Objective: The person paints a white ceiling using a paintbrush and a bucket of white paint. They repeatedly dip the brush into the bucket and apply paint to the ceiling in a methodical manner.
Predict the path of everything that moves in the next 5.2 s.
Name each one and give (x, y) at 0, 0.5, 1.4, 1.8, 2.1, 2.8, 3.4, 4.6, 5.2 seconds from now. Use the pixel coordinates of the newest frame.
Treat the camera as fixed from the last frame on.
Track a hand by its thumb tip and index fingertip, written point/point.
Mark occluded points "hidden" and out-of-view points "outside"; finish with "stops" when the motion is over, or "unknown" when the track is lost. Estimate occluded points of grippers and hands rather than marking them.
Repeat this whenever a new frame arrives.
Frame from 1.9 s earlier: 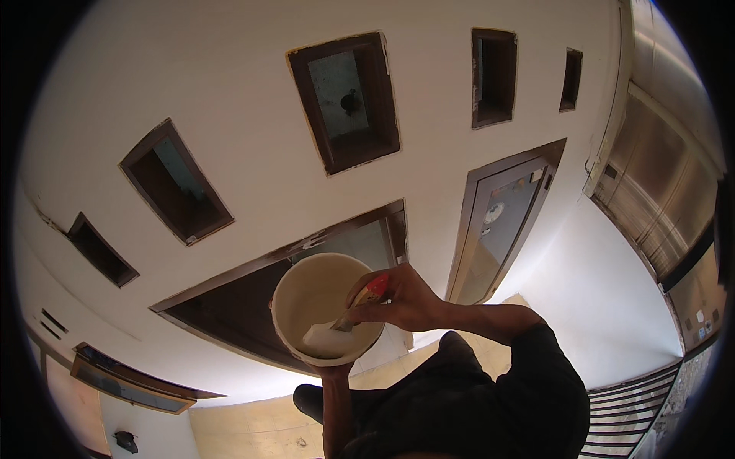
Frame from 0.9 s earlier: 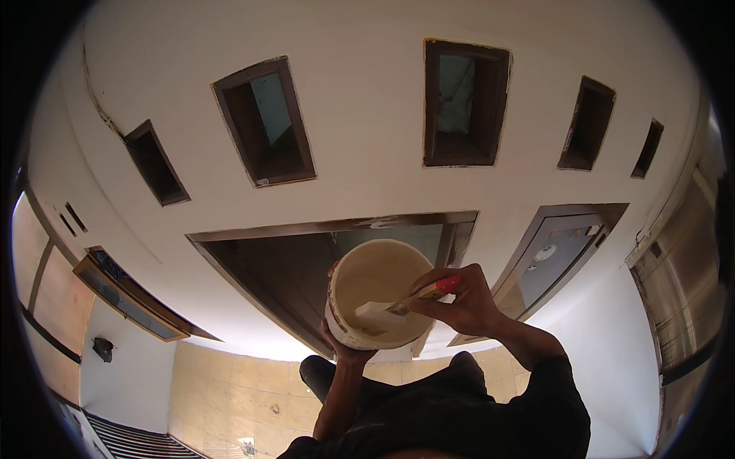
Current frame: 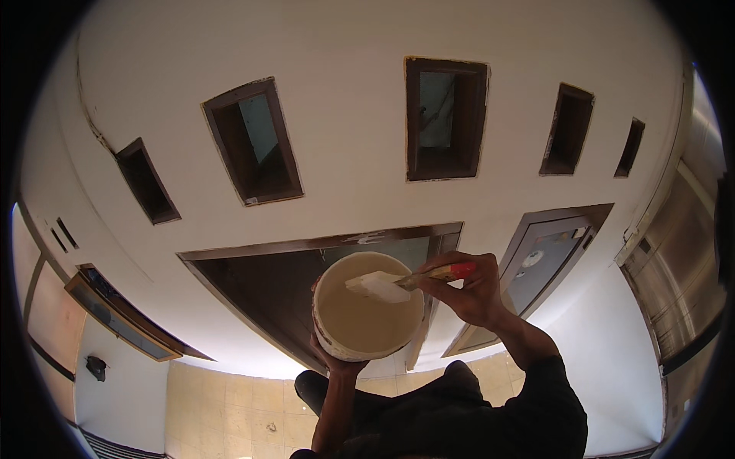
paintbrush with red-tipped handle: (410, 282) (387, 313) (407, 163) (331, 76) (393, 63) (326, 74) (469, 84) (343, 305) (347, 317)
right hand: (423, 283)/(421, 271) (397, 308)/(395, 296) (425, 159)/(424, 147) (342, 71)/(345, 69) (408, 62)/(413, 60) (338, 71)/(342, 72) (491, 85)/(489, 82) (342, 313)/(344, 298) (350, 315)/(349, 300)

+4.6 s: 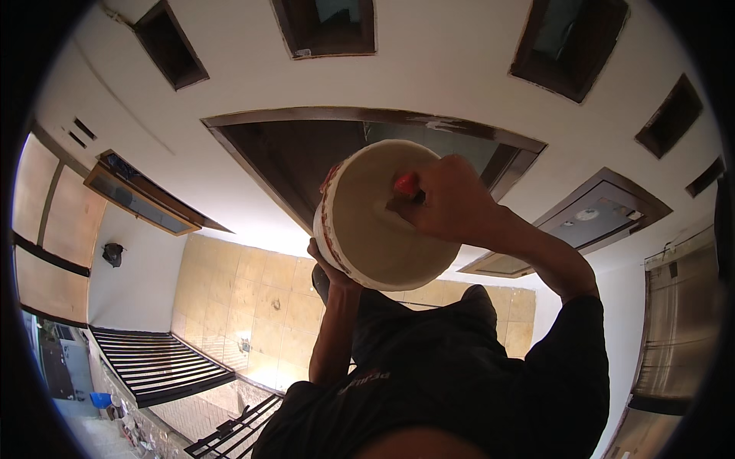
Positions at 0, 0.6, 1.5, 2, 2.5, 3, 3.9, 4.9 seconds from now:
white paint bucket: (388, 215) (383, 215) (392, 205) (392, 200) (387, 207) (374, 213) (356, 218) (358, 213)
paintbrush with red-tipped handle: (400, 197) (411, 217) (413, 166) (424, 214) (485, 78) outside outside (485, 27)
left hand: (309, 240)/(340, 213) (313, 245)/(335, 218) (335, 235)/(351, 199) (342, 234)/(353, 198) (346, 238)/(346, 194) (350, 248)/(327, 195) (354, 252)/(309, 196) (323, 255)/(317, 200)
right hand: (397, 207)/(403, 189) (416, 215)/(418, 195) (421, 180)/(419, 160) (441, 209)/(438, 191) (512, 81)/(509, 68) outside outside (519, 26)/(517, 22)

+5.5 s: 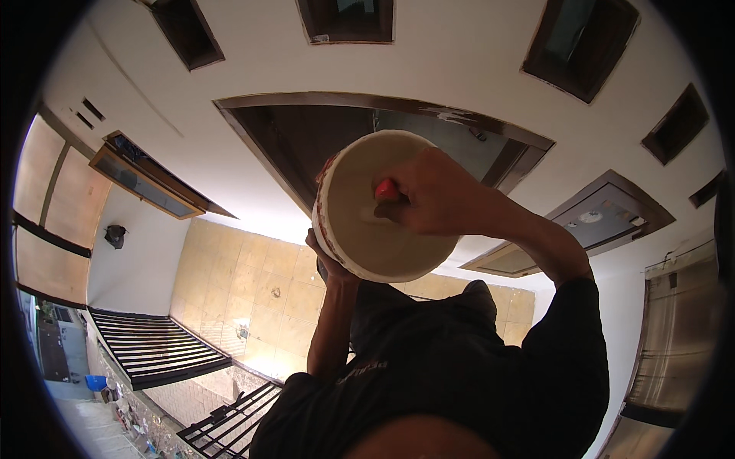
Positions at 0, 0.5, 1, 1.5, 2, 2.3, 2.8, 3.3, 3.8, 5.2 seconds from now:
white paint bucket: (388, 207) (385, 207) (389, 190) (397, 197) (397, 196) (396, 193) (379, 201) (378, 201) (370, 204) (362, 205)
paintbrush with red-tipped handle: (382, 201) (399, 186) (417, 181) (433, 152) (469, 184) (439, 187) (473, 9) (543, 32) (483, 6) (598, 58)
left hand: (307, 232)/(338, 207) (307, 232)/(337, 205) (383, 228)/(352, 187) (367, 222)/(355, 183) (338, 219)/(353, 181) (348, 224)/(351, 184) (362, 228)/(330, 184) (357, 229)/(329, 190) (356, 225)/(330, 184) (324, 211)/(328, 171)
right hand: (383, 213)/(383, 194) (394, 200)/(393, 180) (423, 192)/(426, 170) (437, 176)/(440, 152) (483, 192)/(486, 170) (464, 182)/(462, 163) (493, 13)/(494, 9) (556, 39)/(558, 36) (493, 10)/(499, 9) (612, 67)/(612, 65)

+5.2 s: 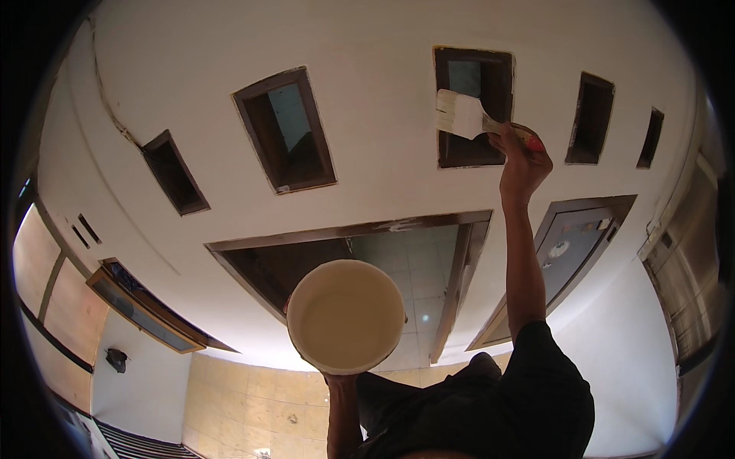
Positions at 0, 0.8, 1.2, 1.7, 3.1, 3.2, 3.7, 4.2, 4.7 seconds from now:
white paint bucket: (346, 317) (349, 315) (369, 316) (376, 326) hidden hidden hidden hidden hidden
paintbrush with red-tipped handle: (490, 125) (499, 138) (389, 286) (370, 321) (398, 245) (405, 235) (378, 162) (400, 164) (464, 158)
left hand: (316, 326)/(313, 296) (307, 340)/(321, 311) (308, 349)/(328, 322) (307, 350)/(327, 325) unknown
right hand: (502, 125)/(504, 122) (511, 141)/(513, 135) (402, 282)/(394, 266) (374, 332)/(368, 322) (411, 245)/(410, 232) (416, 234)/(415, 222) (389, 163)/(391, 157) (411, 166)/(415, 159) (476, 160)/(480, 156)

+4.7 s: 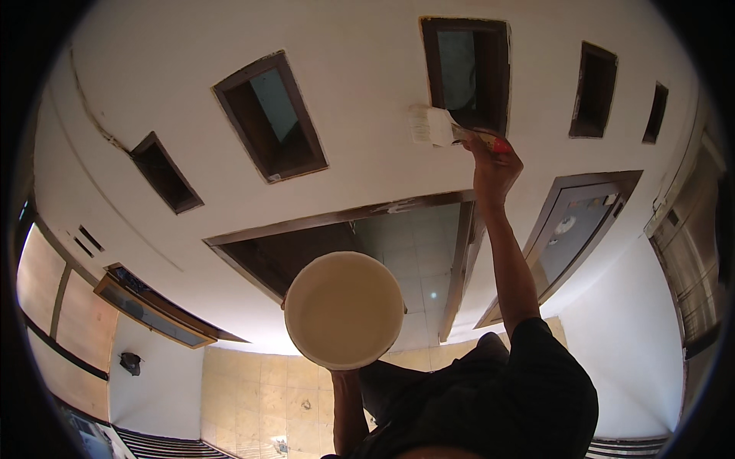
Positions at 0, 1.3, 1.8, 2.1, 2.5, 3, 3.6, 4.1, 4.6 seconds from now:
paintbrush with red-tipped handle: (459, 133) (483, 134) (386, 276) (365, 313) (369, 297) (369, 290) (377, 266) (378, 300) (411, 199)
right hand: (472, 135)/(476, 131) (496, 137)/(500, 131) (402, 274)/(392, 256) (373, 319)/(362, 309) (371, 306)/(369, 297) (376, 297)/(374, 283) (390, 278)/(381, 261) (392, 301)/(385, 286) (428, 202)/(428, 185)

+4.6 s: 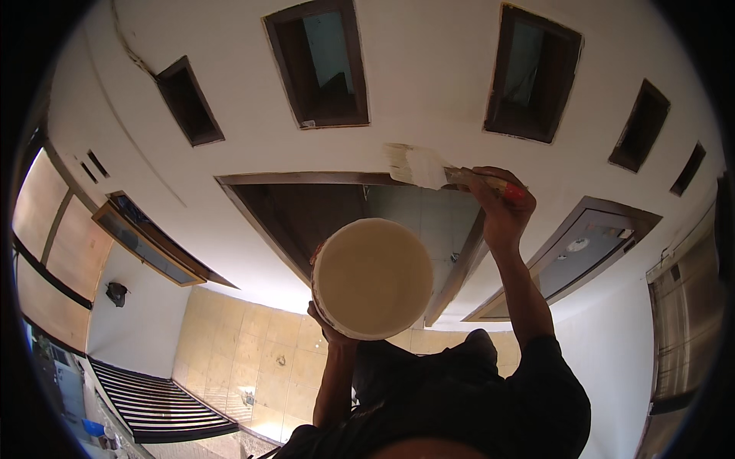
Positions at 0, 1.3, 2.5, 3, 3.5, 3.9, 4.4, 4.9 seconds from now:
paintbrush with red-tipped handle: (452, 177) (489, 152) (516, 162) (428, 244) (371, 284) (381, 258) (380, 290) (407, 245)
right hand: (469, 184)/(473, 167) (498, 160)/(503, 155) (526, 170)/(530, 166) (447, 241)/(445, 221) (377, 294)/(371, 286) (381, 269)/(387, 256) (382, 290)/(380, 270) (414, 268)/(409, 247)

